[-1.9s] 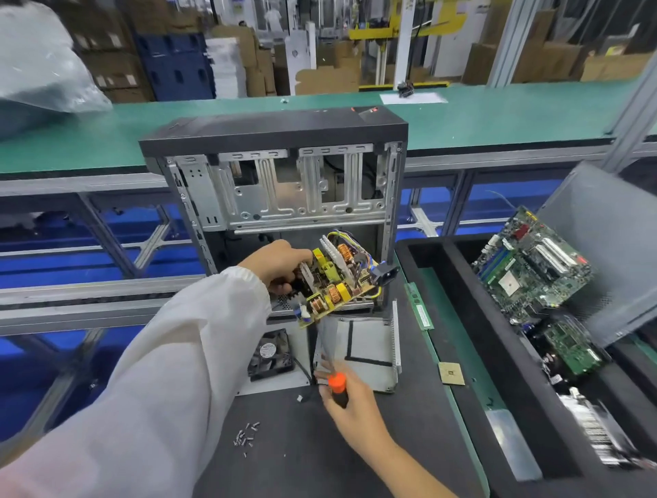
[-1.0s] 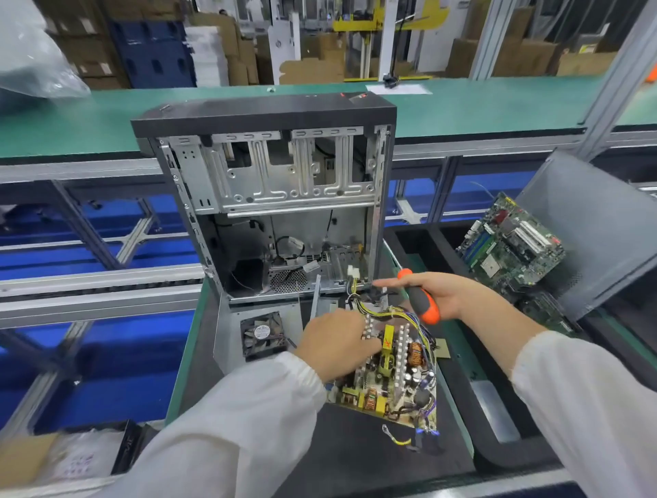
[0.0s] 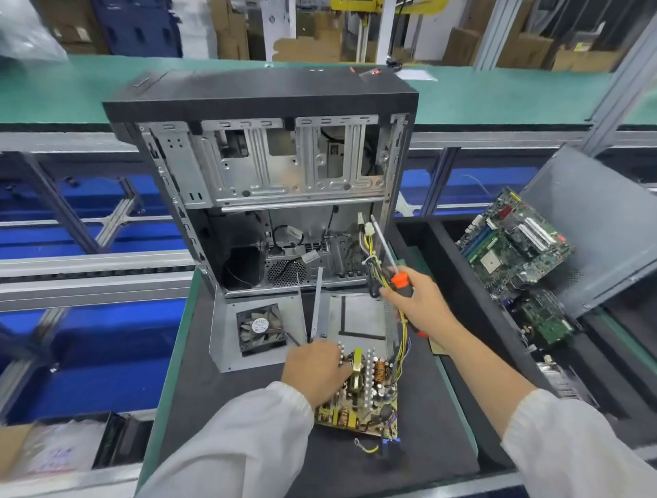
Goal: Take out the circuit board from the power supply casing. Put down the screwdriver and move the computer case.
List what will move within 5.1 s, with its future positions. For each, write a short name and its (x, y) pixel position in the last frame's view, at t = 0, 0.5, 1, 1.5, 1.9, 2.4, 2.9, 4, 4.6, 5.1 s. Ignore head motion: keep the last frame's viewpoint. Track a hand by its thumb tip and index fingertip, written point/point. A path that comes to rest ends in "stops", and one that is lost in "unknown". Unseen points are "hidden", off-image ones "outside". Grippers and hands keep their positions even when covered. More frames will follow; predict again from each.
power supply circuit board with yellow wires: (361, 395) (362, 395) (362, 402) (364, 393) (373, 392) (364, 392) (331, 407) stops
orange and black screwdriver: (406, 290) (439, 302) (427, 307) (415, 295) (420, 303) (426, 287) (292, 349) outside outside outside
left hand: (343, 356)/(328, 369) (342, 364)/(329, 376) (341, 368)/(331, 384) (342, 363)/(334, 379) (352, 361)/(344, 374) (328, 343)/(314, 368) (288, 301)/(319, 321) outside outside outside
right hand: (382, 288)/(384, 273) (419, 294)/(426, 280) (407, 302)/(415, 296) (396, 293)/(399, 281) (401, 302)/(402, 275) (414, 289)/(416, 277) (273, 341)/(287, 308) outside outside outside

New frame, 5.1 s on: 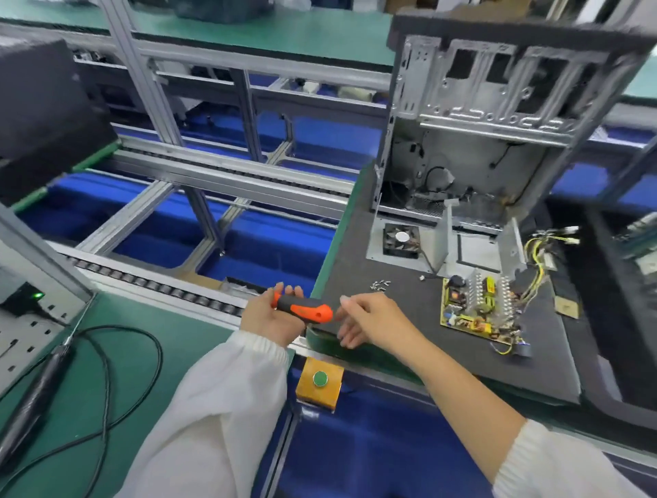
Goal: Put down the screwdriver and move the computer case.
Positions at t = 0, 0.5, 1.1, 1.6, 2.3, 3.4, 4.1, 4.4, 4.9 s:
orange and black screwdriver: (296, 307) (524, 282) (592, 277) (596, 266) (610, 259) (556, 241) (610, 194) (612, 202) (617, 208)
open black computer case with blue cable: hidden hidden outside outside outside outside (506, 240) (503, 246) (505, 240)
left hand: (287, 291)/(286, 286) (514, 274)/(521, 258) (550, 248)/(585, 236) (552, 239)/(589, 228) (612, 232)/(609, 220) (537, 239)/(545, 209) (444, 194)/(418, 185) (430, 187)/(414, 186) (426, 195)/(427, 192)
right hand: (341, 298)/(337, 321) (519, 293)/(513, 280) (604, 288)/(604, 269) (611, 275)/(611, 257) (604, 267)/(613, 249) (554, 247)/(561, 227) (600, 205)/(615, 203) (604, 217)/(611, 219) (607, 231)/(608, 225)

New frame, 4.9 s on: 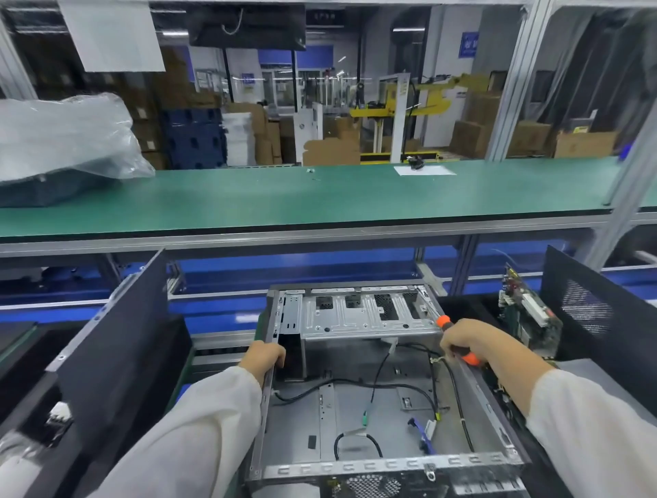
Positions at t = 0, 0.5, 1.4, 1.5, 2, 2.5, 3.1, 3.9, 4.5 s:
orange and black screwdriver: (452, 332) (458, 287) (444, 295) (444, 299) (451, 332) (419, 395) (534, 392) (515, 380) (458, 389)
open black computer case with blue cable: (375, 390) (363, 325) (351, 277) (349, 279) (347, 282) stops
closed grey power supply unit: (595, 378) (595, 378) (595, 378) (595, 378) (595, 378) (595, 378) (587, 397) (586, 398) (549, 366)
left hand: (279, 365)/(279, 361) (272, 312)/(270, 309) (283, 304)/(265, 275) (283, 307)/(264, 280) (286, 342)/(272, 331) (420, 377)/(430, 388) (519, 372)/(518, 368) (501, 362)/(498, 356) (433, 364)/(439, 357)
right hand: (454, 356)/(452, 352) (448, 308)/(452, 302) (428, 301)/(437, 283) (428, 304)/(441, 282) (437, 331)/(438, 327) (406, 401)/(410, 394) (585, 399)/(592, 382) (586, 387)/(616, 355) (561, 361)/(599, 324)

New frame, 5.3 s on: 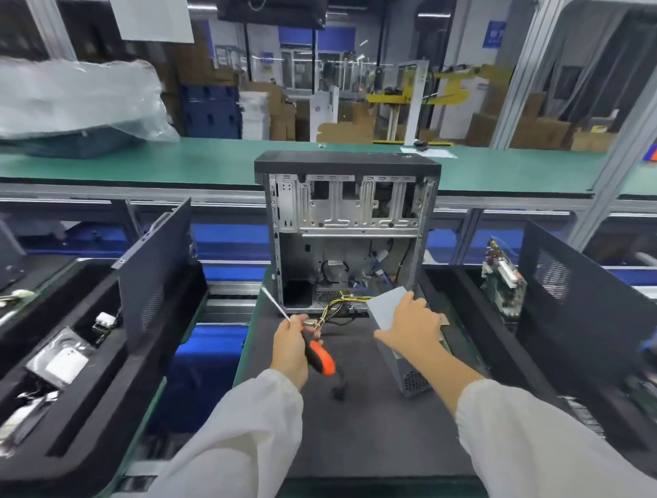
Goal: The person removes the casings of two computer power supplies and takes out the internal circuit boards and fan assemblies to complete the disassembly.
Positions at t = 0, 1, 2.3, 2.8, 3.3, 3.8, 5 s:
orange and black screwdriver: (315, 353) (299, 283) (307, 260) (330, 246) (330, 298) (342, 296) (373, 274)
closed grey power supply unit: (403, 341) (395, 338) (417, 341) (383, 338) (373, 361) stops
left hand: (299, 321)/(307, 320) (311, 286)/(302, 286) (329, 259)/(319, 261) (344, 245)/(337, 244) (334, 297)/(341, 275) (350, 270)/(352, 276) (334, 284)/(357, 308)
right hand: (373, 330)/(414, 289) (365, 333)/(408, 286) (400, 324)/(429, 305) (387, 319)/(399, 320) (393, 347)/(390, 356) (343, 316)/(351, 301) (377, 270)/(384, 267)

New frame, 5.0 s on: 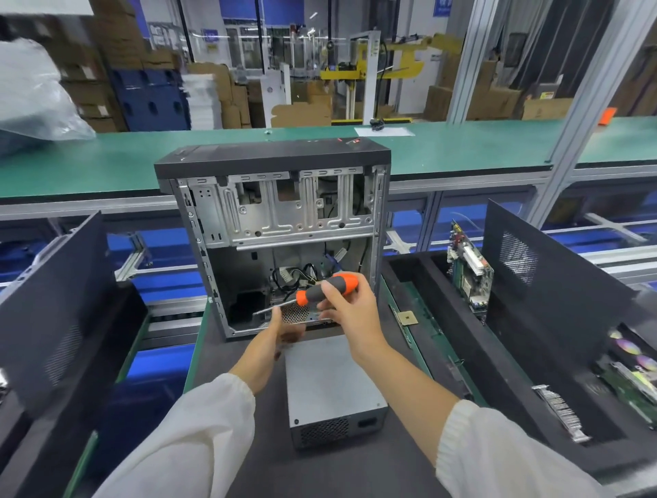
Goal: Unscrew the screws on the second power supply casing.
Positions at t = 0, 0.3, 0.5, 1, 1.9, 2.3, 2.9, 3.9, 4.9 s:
orange and black screwdriver: (320, 292) (328, 283) (322, 280) (301, 281) (295, 284) (296, 284) (292, 285) (293, 285) (285, 286)
left hand: (278, 305)/(309, 328) (282, 337)/(301, 340) (290, 350)/(297, 342) (284, 354)/(292, 346) (285, 351)/(292, 342) stops
right hand: (324, 286)/(332, 281) (331, 269)/(339, 270) (322, 264)/(331, 267) (292, 269)/(304, 264) (285, 273)/(298, 266) (285, 274)/(298, 266) (280, 275)/(291, 262) (282, 274)/(294, 263) (269, 279)/(288, 267)

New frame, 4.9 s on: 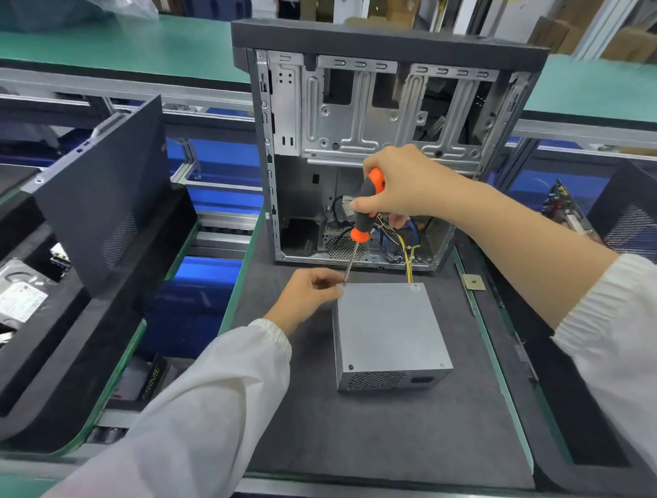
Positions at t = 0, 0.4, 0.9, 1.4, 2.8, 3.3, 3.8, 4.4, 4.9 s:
left hand: (343, 290)/(348, 278) (344, 290)/(347, 275) (347, 288)/(353, 276) (335, 280)/(348, 266) (360, 245)/(369, 246) (366, 246)/(373, 250) (365, 243)/(374, 250) stops
right hand: (348, 201)/(373, 192) (354, 198)/(374, 190) (354, 201)/(377, 191) (352, 213)/(378, 200) (338, 211)/(363, 195) (364, 213)/(353, 214) (341, 181)/(376, 188) (344, 183)/(385, 187) (340, 178)/(396, 188)

